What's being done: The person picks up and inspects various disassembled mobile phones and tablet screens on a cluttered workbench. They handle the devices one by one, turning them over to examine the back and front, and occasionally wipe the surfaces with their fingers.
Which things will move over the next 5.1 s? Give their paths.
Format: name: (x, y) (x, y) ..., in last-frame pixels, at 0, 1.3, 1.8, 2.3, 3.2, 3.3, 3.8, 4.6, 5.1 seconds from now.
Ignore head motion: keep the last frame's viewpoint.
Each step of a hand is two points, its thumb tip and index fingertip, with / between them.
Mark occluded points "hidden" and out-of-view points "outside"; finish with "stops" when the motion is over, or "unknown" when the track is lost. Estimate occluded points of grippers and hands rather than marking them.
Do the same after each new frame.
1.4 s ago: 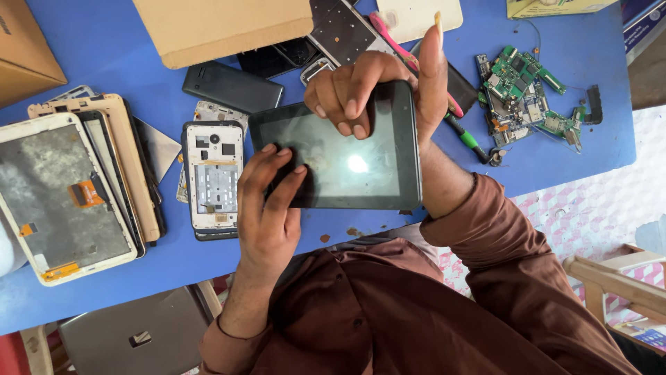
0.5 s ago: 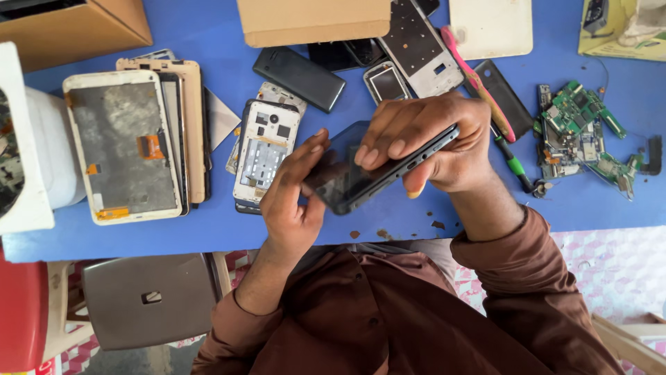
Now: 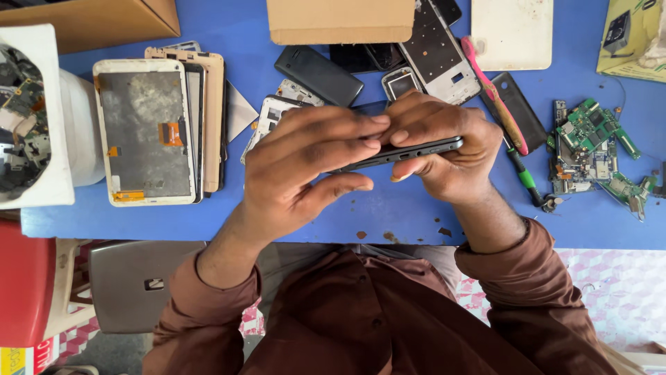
black tablet screen assembly: (380, 149) (370, 89) (366, 92) (361, 95) (306, 158) (294, 144) (329, 92) (323, 91) (330, 98)
black tablet back cover: (385, 159) (371, 149) (369, 153) (366, 154) (306, 218) (310, 181) (324, 115) (323, 110) (327, 115)
left hand: (376, 188)/(371, 143) (350, 161)/(350, 138) (353, 165)/(351, 140) (355, 166)/(356, 143) (251, 186)/(247, 169) (261, 171)/(257, 154) (300, 131)/(293, 111) (289, 130)/(279, 107) (290, 122)/(276, 98)
right hand: (403, 178)/(407, 138) (421, 166)/(386, 142) (391, 176)/(390, 138) (387, 167)/(393, 143) (384, 152)/(367, 119) (385, 158)/(368, 113) (378, 118)/(379, 95) (382, 139)/(373, 101) (410, 145)/(396, 105)

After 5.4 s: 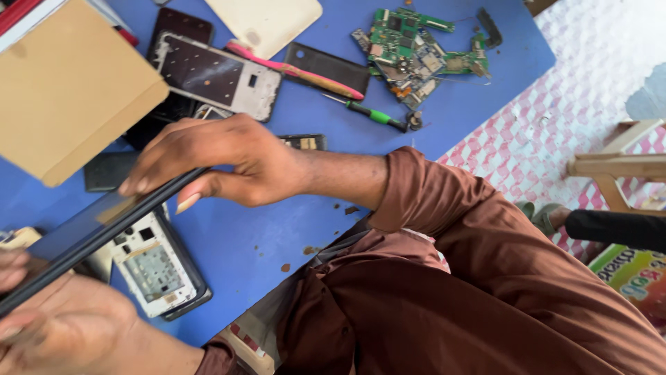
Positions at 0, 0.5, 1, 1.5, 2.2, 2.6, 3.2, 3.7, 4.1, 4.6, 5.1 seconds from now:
black tablet screen assembly: (88, 227) (108, 223) (109, 220) (103, 226) (100, 229) (106, 225) (95, 227) (93, 234) (91, 236) (92, 235) (109, 208)
black tablet back cover: (96, 242) (121, 241) (136, 237) (133, 245) (131, 251) (136, 247) (119, 245) (118, 254) (118, 259) (118, 261) (93, 214)
left hand: (22, 306)/(16, 280) (106, 267)/(48, 271) (126, 269)/(83, 271) (129, 276)/(84, 279) (128, 278)/(80, 281) (131, 276)/(86, 282) (106, 281)/(61, 280) (109, 290)/(61, 288) (113, 289)/(61, 294) (108, 291)/(52, 301) (153, 277)/(105, 275)
right hand: (184, 209)/(151, 190) (185, 231)/(156, 197) (177, 214)/(182, 186) (165, 229)/(171, 191) (182, 246)/(167, 200) (177, 230)/(176, 194) (183, 220)/(167, 184) (179, 236)/(162, 194) (189, 224)/(173, 197) (177, 248)/(102, 144) (167, 139)/(126, 54)

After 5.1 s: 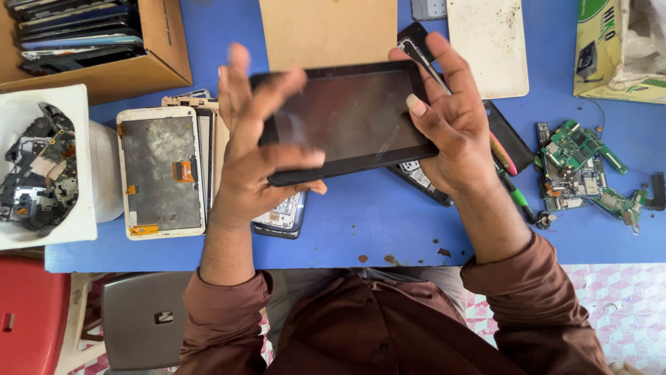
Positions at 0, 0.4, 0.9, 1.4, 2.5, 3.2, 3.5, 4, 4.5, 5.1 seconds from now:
black tablet screen assembly: (346, 120) (353, 109) (358, 111) (351, 112) (359, 109) (344, 71) (360, 76) (352, 94) (344, 96) (344, 111)
black tablet back cover: (348, 116) (353, 83) (359, 103) (351, 107) (360, 104) hidden hidden hidden hidden hidden
left hand: (330, 184)/(321, 159) (299, 104)/(298, 74) (318, 120)/(320, 94) (315, 116)/(315, 94) (312, 127)/(310, 103) (254, 85)/(271, 71) (289, 89)/(295, 59) (302, 171)/(256, 52) (347, 169)/(234, 59) (359, 184)/(238, 75)
right hand: (414, 106)/(432, 40) (413, 112)/(439, 67) (397, 122)/(401, 99) (397, 125)/(404, 103) (440, 102)/(431, 85) (415, 101)/(421, 80) (432, 78)/(434, 72) (428, 84)/(430, 73) (425, 84)/(421, 78) (417, 96)/(403, 80)

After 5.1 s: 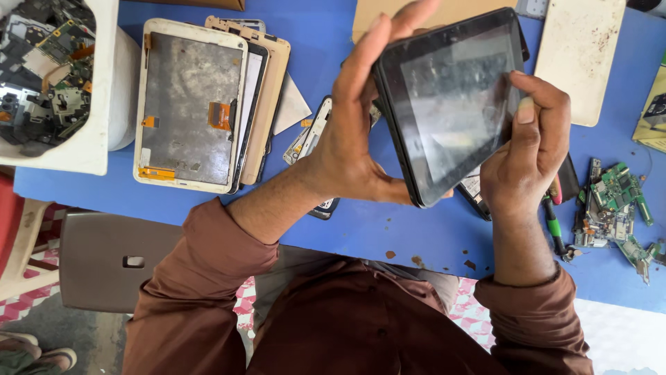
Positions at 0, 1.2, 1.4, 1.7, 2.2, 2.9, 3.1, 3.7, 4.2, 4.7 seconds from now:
black tablet screen assembly: (453, 104) (465, 148) (446, 123) (380, 48) (354, 52) (361, 61) (369, 70) (390, 87) (420, 81) (441, 67)
black tablet back cover: hidden (454, 153) (427, 133) (378, 101) (389, 131) (381, 138) (343, 110) (370, 112) (397, 101) (405, 105)
left hand: (451, 199)/(379, 26) (432, 210)/(430, 96) (440, 196)/(397, 37) (346, 101)/(311, 5) (247, 12)/outside (257, 11)/outside (273, 16)/outside (322, 28)/(382, 30) (383, 53)/outside (387, 59)/outside
right hand: (530, 108)/(517, 82) (486, 129)/(489, 95) (480, 164)/(482, 86) (486, 132)/(486, 96) (483, 134)/(510, 106) (492, 143)/(513, 107) (497, 166)/(518, 106) (434, 189)/(462, 143) (462, 154)/(483, 139) (490, 139)/(507, 126)

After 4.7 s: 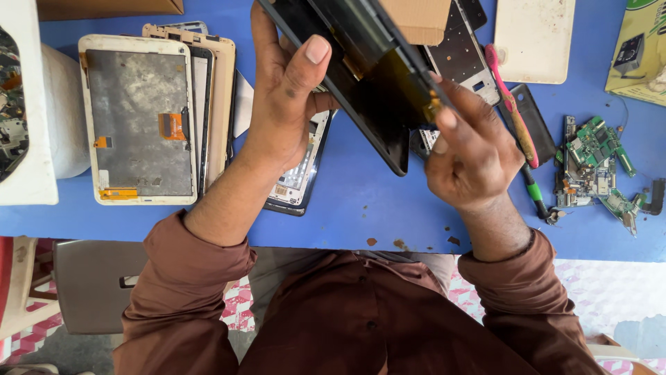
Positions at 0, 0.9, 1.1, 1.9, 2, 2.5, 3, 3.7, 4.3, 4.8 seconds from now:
black tablet screen assembly: (380, 52) (448, 56) (433, 78) (401, 101) (398, 101) (394, 102) (464, 133) (466, 129) (457, 160) (466, 174)
black tablet back cover: (354, 96) (241, 29) (201, 28) (192, 58) (213, 57) (343, 95) (395, 112) (397, 118) (409, 146) (420, 164)
left hand: (318, 53)/outside (251, 84)/outside (188, 80)/outside (199, 129)/(215, 51) (231, 143)/(237, 50) (368, 173)/(332, 15) (398, 197)/(423, 63) (390, 178)/(444, 77) (420, 214)/(431, 91) (416, 226)/(442, 107)
right hand: (445, 118)/(453, 106) (571, 75)/(579, 43) (551, 68)/(560, 36) (506, 66)/(501, 43) (503, 67)/(497, 47) (494, 62)/(481, 61) (480, 78)/(470, 66) (485, 94)/(468, 72) (460, 257)/(470, 87) (421, 258)/(497, 92)

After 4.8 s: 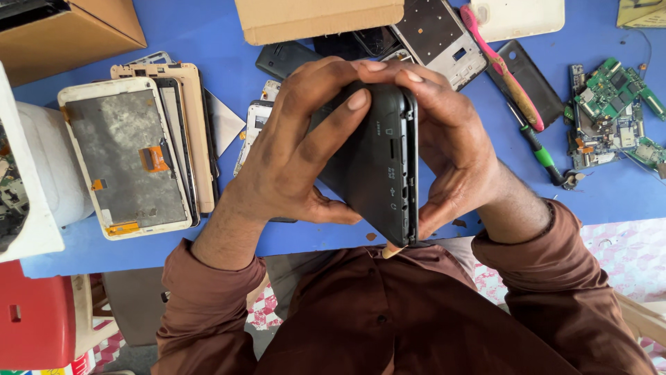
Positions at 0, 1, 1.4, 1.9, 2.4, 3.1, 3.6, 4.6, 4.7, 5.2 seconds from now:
black tablet screen assembly: (414, 165) (414, 175) (395, 177) (375, 162) (366, 160) (361, 153) (376, 170) (428, 148) (435, 136) (367, 93)
black tablet back cover: (364, 161) (378, 170) (372, 171) (387, 145) (376, 152) (371, 141) (400, 150) (420, 125) (430, 116) (365, 81)
left hand: (384, 221)/(363, 103) (373, 236)/(387, 112) (358, 213)/(393, 123) (352, 194)/(365, 152) (348, 179)/(361, 149) (331, 180)/(349, 145) (341, 205)/(356, 172) (346, 147)/(314, 110) (342, 134)/(308, 99) (314, 97)/(297, 87)
right hand: (392, 254)/(410, 79) (390, 237)/(436, 88) (415, 154)/(431, 110) (396, 170)/(435, 128) (398, 174)/(413, 131) (413, 145)/(415, 115) (375, 129)/(384, 116) (464, 126)/(452, 97) (483, 110)/(473, 84) (457, 123)/outside

